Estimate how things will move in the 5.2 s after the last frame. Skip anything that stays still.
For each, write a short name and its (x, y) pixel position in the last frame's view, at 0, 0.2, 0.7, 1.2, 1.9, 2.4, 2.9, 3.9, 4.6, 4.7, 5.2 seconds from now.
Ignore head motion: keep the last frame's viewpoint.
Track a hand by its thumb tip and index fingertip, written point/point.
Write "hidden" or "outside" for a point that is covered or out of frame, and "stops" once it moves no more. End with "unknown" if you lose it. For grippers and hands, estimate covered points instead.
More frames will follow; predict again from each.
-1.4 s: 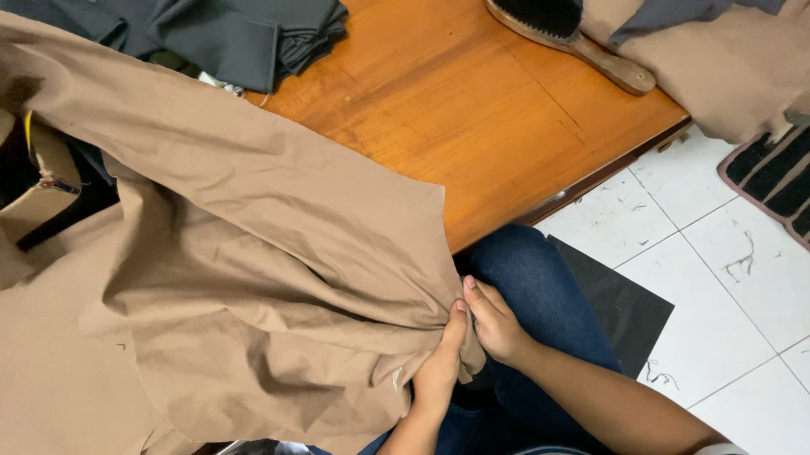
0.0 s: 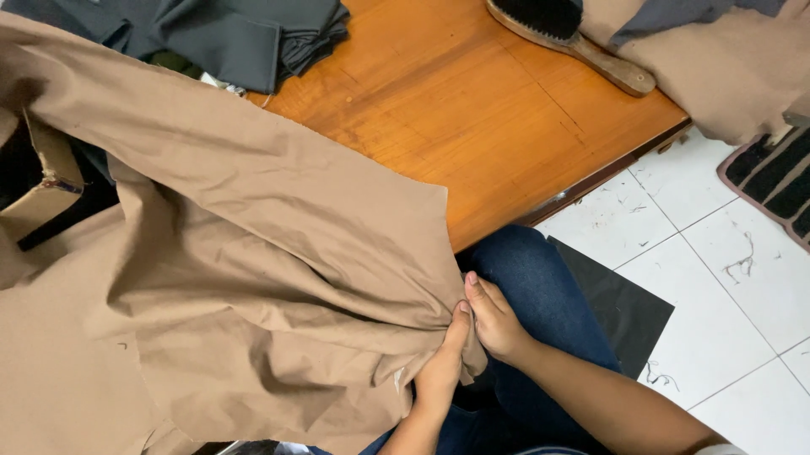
black thread snips: hidden hidden hidden hidden hidden hidden (488, 303) (492, 320) (481, 315) (481, 315) (485, 328)
left hand: (464, 302)/(446, 284) (463, 303)/(447, 284) (465, 305)/(445, 284) (467, 307)/(445, 282) (468, 308)/(441, 284) (468, 306)/(444, 284) (466, 311)/(461, 291) (450, 293)/(437, 282) (454, 295)/(439, 282) stops
right hand: (470, 275)/(443, 292) (471, 274)/(436, 277) (470, 271)/(434, 270) (472, 269)/(436, 271) (470, 267)/(436, 271) (471, 267)/(434, 267) (486, 272)/(469, 290) (487, 295)/(471, 311) (477, 300)/(444, 295) (477, 301)/(444, 298) (478, 301)/(449, 308)

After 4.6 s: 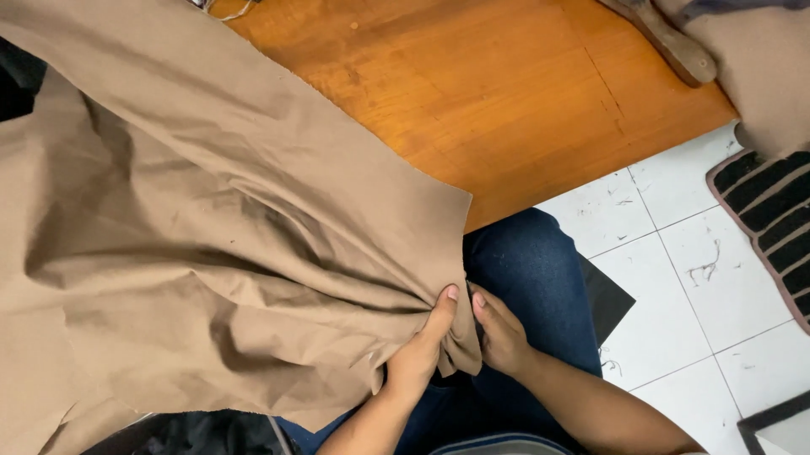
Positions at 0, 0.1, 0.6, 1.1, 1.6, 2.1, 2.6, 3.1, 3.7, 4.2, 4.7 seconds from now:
right hand: (475, 293)/(437, 281) (475, 293)/(436, 284) (474, 292)/(439, 294) (474, 292)/(439, 294) (473, 288)/(445, 308) (474, 288)/(458, 316) (475, 285)/(443, 300) (473, 282)/(452, 311) (474, 279)/(461, 310) (476, 276)/(459, 305) (475, 276)/(441, 285)

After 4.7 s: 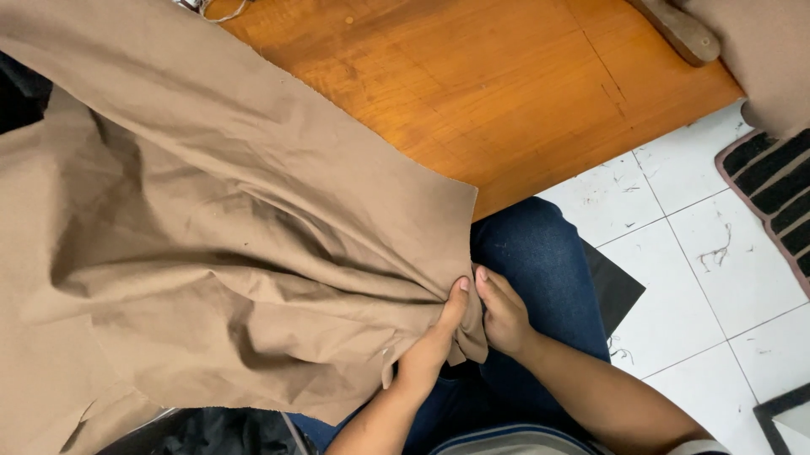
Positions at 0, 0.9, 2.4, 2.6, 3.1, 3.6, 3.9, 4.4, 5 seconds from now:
large tan fabric piece: (213, 226) (212, 226) (215, 248) (201, 267) (97, 281) (13, 156) (33, 135) (61, 152) (36, 147)
black thread snips: hidden hidden (491, 271) (507, 274) (503, 270) outside outside (327, 25) (325, 30)
left hand: (467, 280)/(443, 256) (465, 281)/(442, 257) (466, 297)/(449, 272) (476, 339)/(475, 299) (481, 256)/(462, 149) outside outside/(131, 12) (169, 15)/(197, 25) (183, 16)/(181, 35)
right hand: (478, 268)/(444, 278) (481, 266)/(452, 286) (459, 270)/(463, 272) (478, 269)/(479, 271) (478, 277)/(489, 274) outside (278, 26)/(282, 13) (294, 73)/(284, 39) (285, 79)/(272, 34)

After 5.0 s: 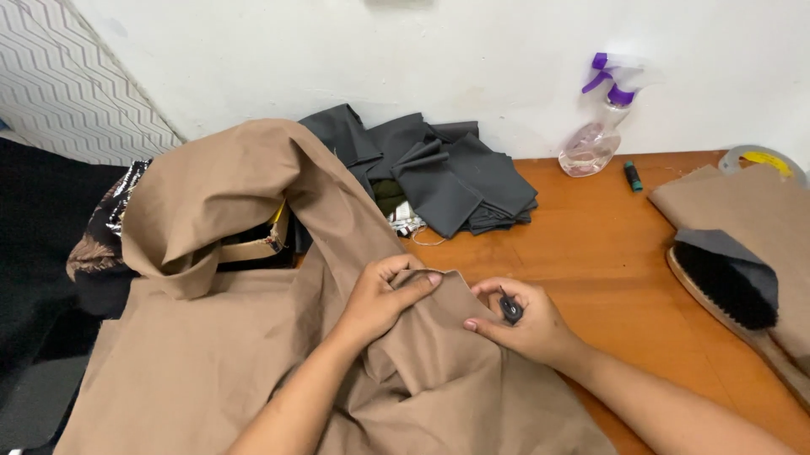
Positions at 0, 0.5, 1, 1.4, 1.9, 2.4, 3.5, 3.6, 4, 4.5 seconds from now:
black thread snips: (510, 307) (505, 315) (502, 316) (495, 327) (490, 325) (492, 334) hidden hidden (488, 326) (501, 301)
left hand: (437, 281)/(428, 287) (410, 264)/(420, 269) (451, 301)/(430, 286) (459, 313)/(449, 274) (455, 304)/(437, 277) (453, 300)/(437, 276) (455, 298)/(442, 272) (455, 297)/(442, 272) (455, 297)/(438, 280) (461, 310)/(433, 286)
right hand: (469, 323)/(473, 295) (466, 323)/(471, 319) (465, 327)/(474, 332) (497, 311)/(470, 308) (482, 302)/(448, 321) (478, 307)/(446, 314) (474, 304)/(457, 339) (474, 304)/(444, 331) (478, 302)/(445, 314) (470, 308)/(470, 313)

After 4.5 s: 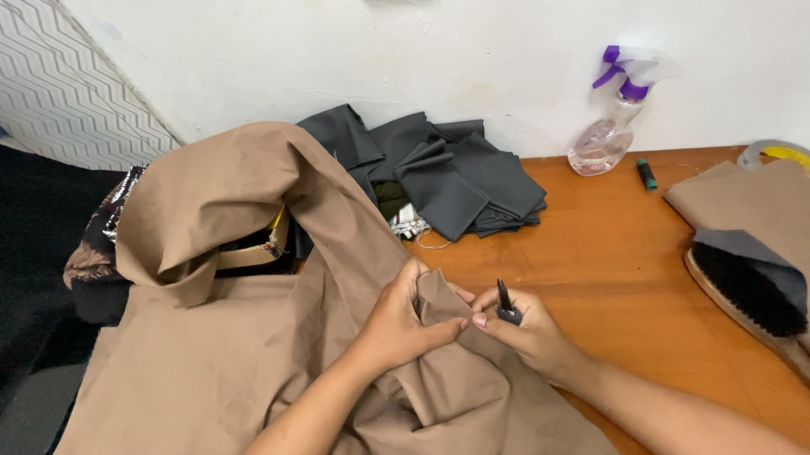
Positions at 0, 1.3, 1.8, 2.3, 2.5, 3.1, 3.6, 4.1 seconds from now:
black thread snips: (508, 308) (486, 328) (477, 319) (477, 313) (506, 332) (510, 319) (505, 317) (504, 315)
left hand: (466, 320)/(435, 294) (459, 312)/(444, 275) (459, 312)/(442, 278) (460, 310)/(437, 281) (463, 313)/(444, 282) (448, 286)/(427, 305) (440, 282)/(441, 269) (451, 295)/(445, 293)
right hand: (475, 316)/(475, 322) (483, 316)/(489, 349) (481, 316)/(494, 347) (482, 311)/(479, 342) (494, 300)/(498, 335) (478, 325)/(488, 334) stops

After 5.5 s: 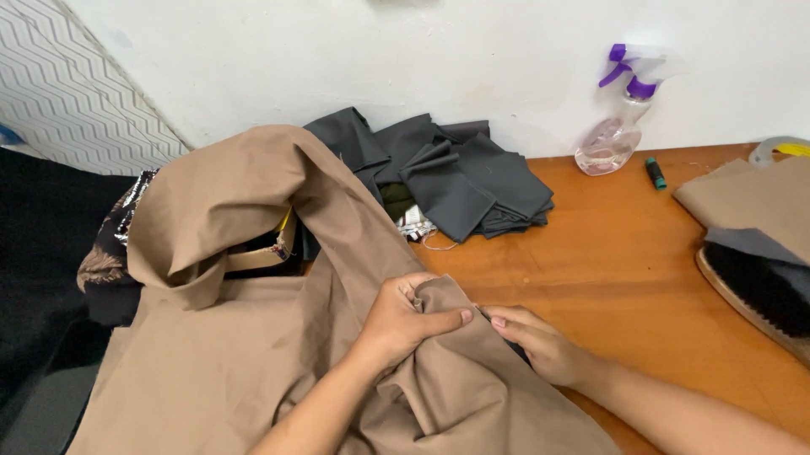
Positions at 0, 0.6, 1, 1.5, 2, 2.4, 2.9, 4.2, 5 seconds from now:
right hand: (496, 315)/(458, 313) (489, 314)/(453, 333) (489, 313)/(448, 324) (487, 311)/(451, 337) (488, 312)/(452, 334) (486, 311)/(459, 339) (489, 310)/(456, 338) (491, 309)/(457, 333) (490, 310)/(463, 343)

